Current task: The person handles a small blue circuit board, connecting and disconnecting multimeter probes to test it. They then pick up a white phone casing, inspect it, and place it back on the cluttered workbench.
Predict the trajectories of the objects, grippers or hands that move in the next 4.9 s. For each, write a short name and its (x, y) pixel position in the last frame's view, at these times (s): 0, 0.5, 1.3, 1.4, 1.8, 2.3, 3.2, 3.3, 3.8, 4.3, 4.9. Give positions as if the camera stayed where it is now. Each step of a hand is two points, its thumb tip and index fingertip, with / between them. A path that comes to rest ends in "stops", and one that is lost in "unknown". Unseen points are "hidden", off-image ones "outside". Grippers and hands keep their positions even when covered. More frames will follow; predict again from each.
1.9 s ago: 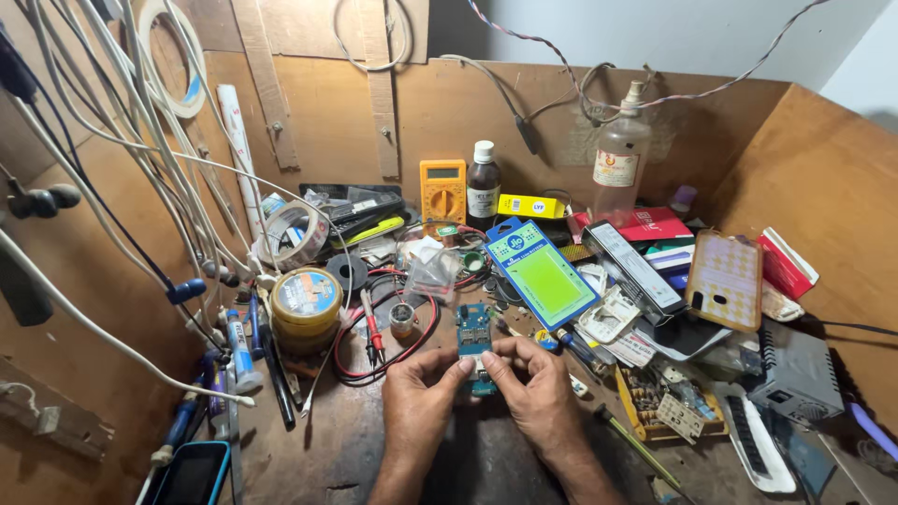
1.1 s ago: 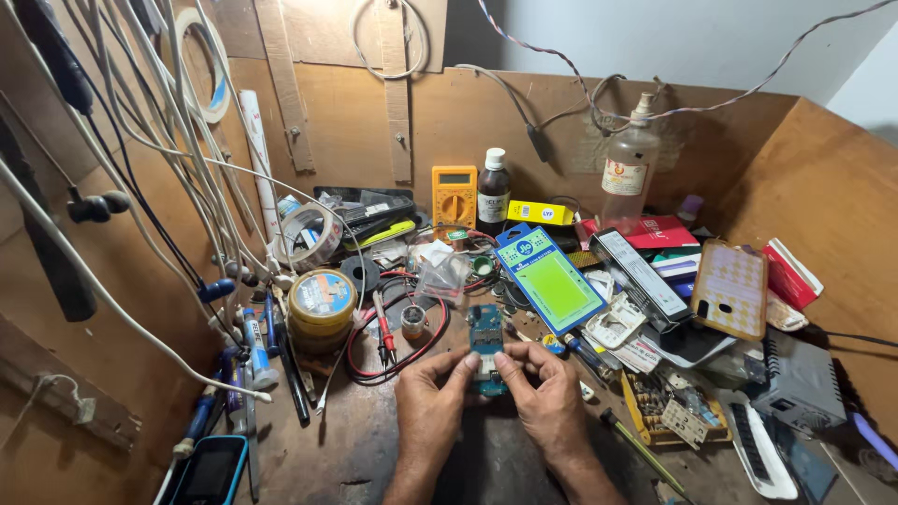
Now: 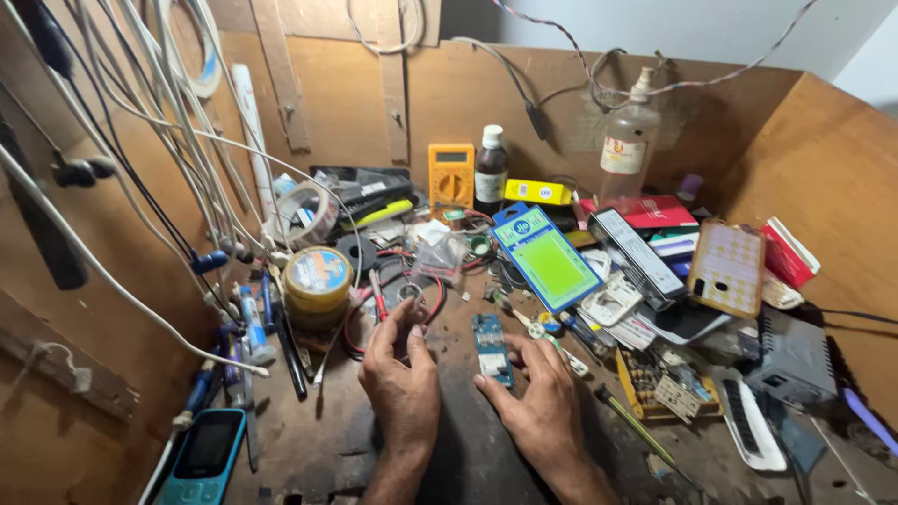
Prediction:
blue and green battery package: (547, 257) (547, 257) (493, 239) (444, 236) (422, 249) (428, 248) (428, 248) (428, 248) (428, 248) (445, 250) (446, 253)
left hand: (415, 327)/(409, 298) (493, 300)/(483, 284) (467, 261)/(463, 252) (425, 248)/(416, 236) (402, 252)/(388, 238) (520, 273)/(526, 264) (567, 275)/(567, 271) (583, 271)/(569, 266) (544, 273)/(524, 249) (429, 261)/(394, 226) (413, 245)/(386, 235)
right hand: (479, 381)/(504, 341) (499, 368)/(512, 346) (505, 362)/(515, 352) (503, 359)/(512, 354) (522, 355)/(521, 345) (526, 355)/(525, 345) (528, 359)/(536, 346) (525, 364)/(533, 350) (522, 363)/(530, 348) (518, 354)/(514, 348) (523, 349)/(519, 343)

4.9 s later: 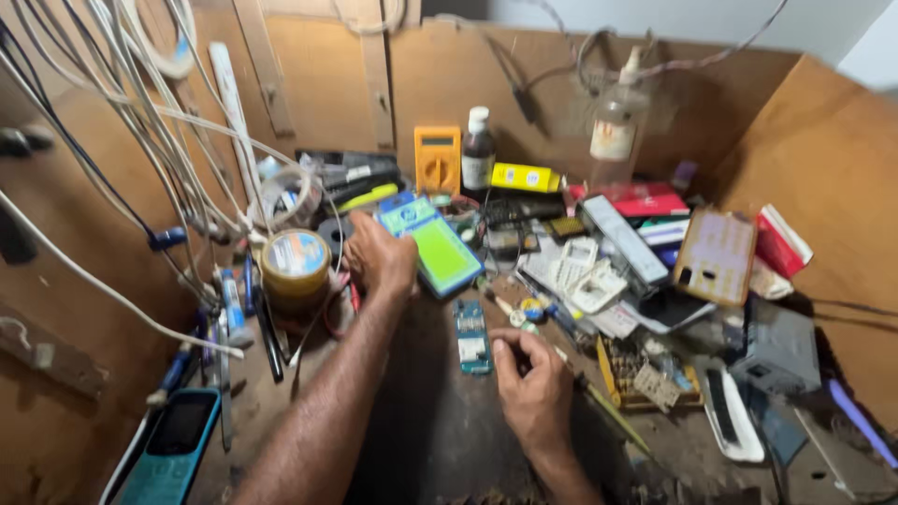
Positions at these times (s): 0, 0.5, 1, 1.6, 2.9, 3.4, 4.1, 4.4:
small blue circuit board: (471, 337) (471, 337) (471, 337) (466, 359) (455, 365) stops
blue and green battery package: (431, 245) (485, 253) (587, 285) (590, 294) stops
red multimeter probe: (352, 297) (352, 297) (352, 297) (352, 297) hidden hidden (383, 322) (406, 308)
left hand: (398, 237)/(371, 226) (470, 220)/(448, 198) (553, 263)/(530, 243) (422, 327)/(392, 291) (374, 294)/(362, 279) (367, 291)/(364, 284) (385, 332)/(382, 332) (398, 337)/(401, 327)
right hand: (499, 342)/(496, 337) (501, 340)/(507, 333) (501, 351)/(504, 338) (450, 366)/(481, 324) (449, 375)/(469, 347) (450, 374)/(465, 357) (454, 370)/(466, 361) (447, 376)/(460, 363)

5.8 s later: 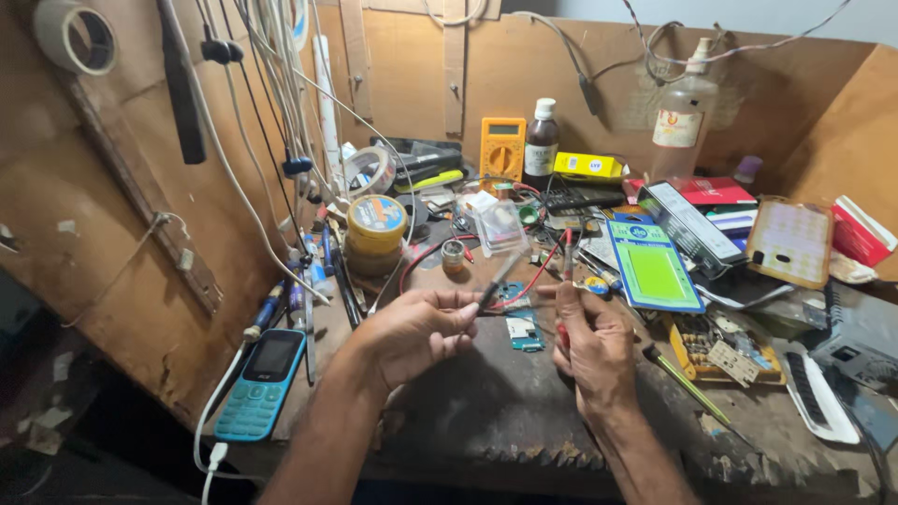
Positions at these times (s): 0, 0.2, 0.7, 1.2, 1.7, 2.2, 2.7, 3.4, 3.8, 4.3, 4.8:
red multimeter probe: (565, 292) (560, 290) (546, 260) (556, 274) (559, 275) (575, 296) (578, 296) (576, 299) (561, 285) (570, 270) (566, 269)
black multimeter probe: (497, 283) (483, 280) (448, 265) (459, 271) (462, 275) (461, 277) (462, 280) (460, 283) (486, 284) (561, 263) (555, 262)
left hand: (474, 310)/(487, 301) (479, 321)/(492, 306) (492, 290)/(482, 283) (489, 284)/(483, 280) (490, 285)/(485, 282) (490, 286)/(481, 284) (488, 290)/(481, 287) (488, 289)/(478, 282) (507, 287)/(499, 267) (491, 207)/(489, 192) (509, 176)/(510, 170)
right hand: (567, 289)/(540, 296) (559, 280)/(536, 286) (539, 249)/(525, 258) (538, 282)/(542, 280) (536, 287)/(540, 285) (560, 299)/(561, 300) (555, 304)/(559, 304) (551, 307)/(554, 311) (545, 302)/(543, 299) (547, 293)/(553, 292) (545, 291)/(557, 299)

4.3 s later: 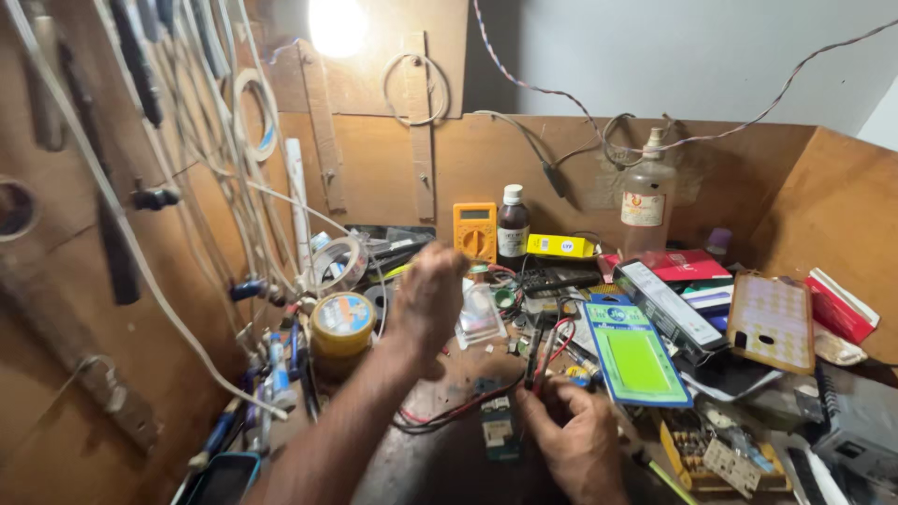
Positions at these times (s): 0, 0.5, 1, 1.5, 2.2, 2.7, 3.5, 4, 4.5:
red multimeter probe: (543, 365) (541, 361) (544, 362) (543, 363) (550, 354) (529, 365) (533, 385) (527, 387) (547, 383)
black multimeter probe: (533, 358) (529, 354) (533, 353) (531, 354) (541, 346) (478, 371) (429, 399) stops
left hand: (459, 300)/(456, 285) (482, 258)/(483, 252) (482, 252)/(481, 246) (485, 244)/(468, 246) (468, 253)/(474, 241) (491, 371)/(497, 364) (457, 416)/(450, 401) stops
right hand: (520, 393)/(528, 390) (520, 387)/(534, 395) (524, 385)/(538, 395) (523, 384)/(539, 397) (531, 382)/(536, 387) (525, 403)/(520, 402) (512, 414)/(514, 410) (509, 414)/(513, 410) (526, 400)/(528, 399)

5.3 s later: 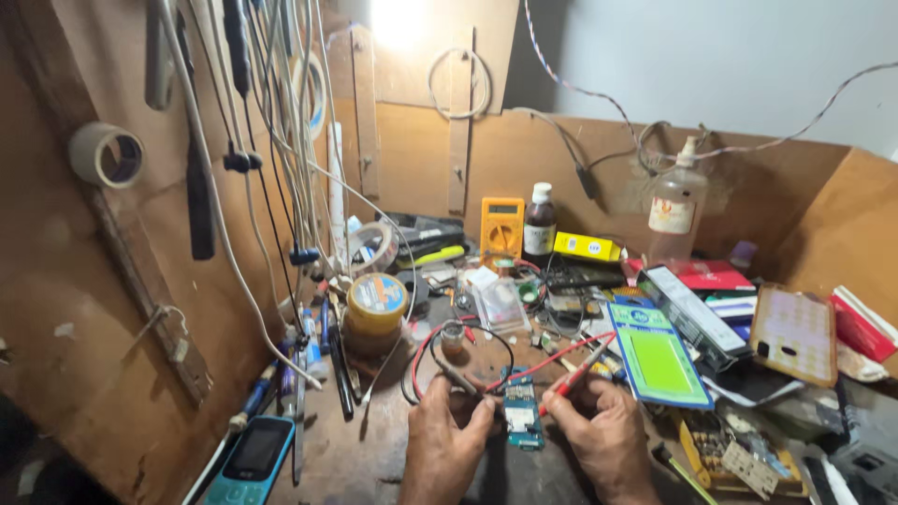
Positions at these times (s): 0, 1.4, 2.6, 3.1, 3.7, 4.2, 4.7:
red multimeter probe: (574, 377) (567, 385) (523, 352) (520, 368) (479, 344) (498, 357) (469, 375)
black multimeter probe: (462, 380) (463, 387) (538, 357) (552, 362) (513, 405) (562, 372) (590, 365)
left hand: (489, 401)/(482, 390) (492, 410)/(483, 394) (521, 389)/(519, 377) (524, 380)/(526, 370) (496, 363)/(498, 354) (493, 373)/(498, 362) (481, 380)/(478, 365)
right hand: (550, 398)/(551, 397) (547, 404)/(546, 406) (541, 390)/(533, 370) (534, 398)/(528, 388) (516, 435)/(515, 412) (542, 396)/(540, 389) (563, 377)/(568, 374)

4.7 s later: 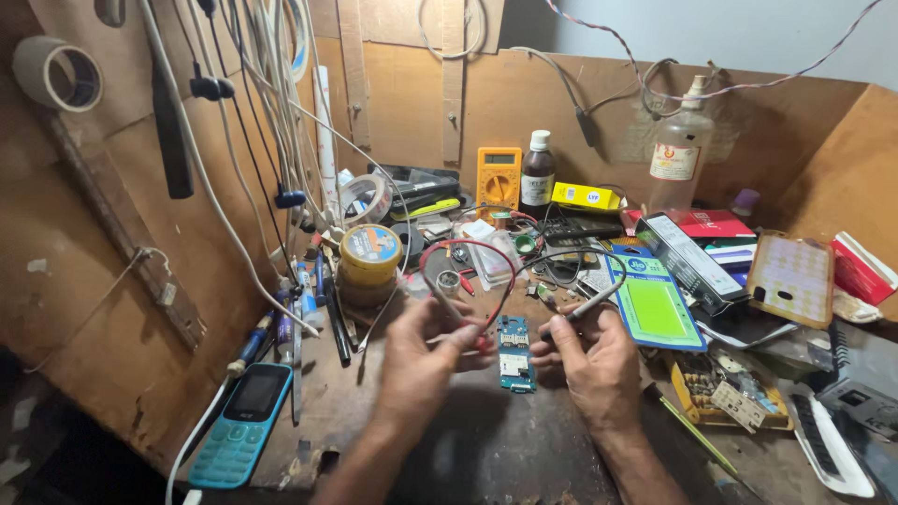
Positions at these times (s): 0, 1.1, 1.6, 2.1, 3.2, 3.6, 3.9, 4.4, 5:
black multimeter probe: (585, 309) (574, 320) (574, 317) (573, 320) (574, 322) (575, 322) (574, 323) (574, 324) (575, 313)
left hand: (473, 325)/(470, 311) (482, 339)/(478, 329) (480, 337)/(476, 336) (479, 342)/(474, 333) (479, 342)/(474, 337) (479, 343)/(474, 333) (479, 343)/(474, 332) (479, 342)/(473, 335) (477, 341)/(473, 322)
right hand: (557, 322)/(563, 318) (546, 338)/(544, 339) (542, 344)/(541, 347) (540, 343)/(541, 345) (541, 344)/(538, 345) (542, 344)/(540, 346) (541, 346)/(541, 345) (542, 347)/(540, 346) (541, 339)/(538, 330)

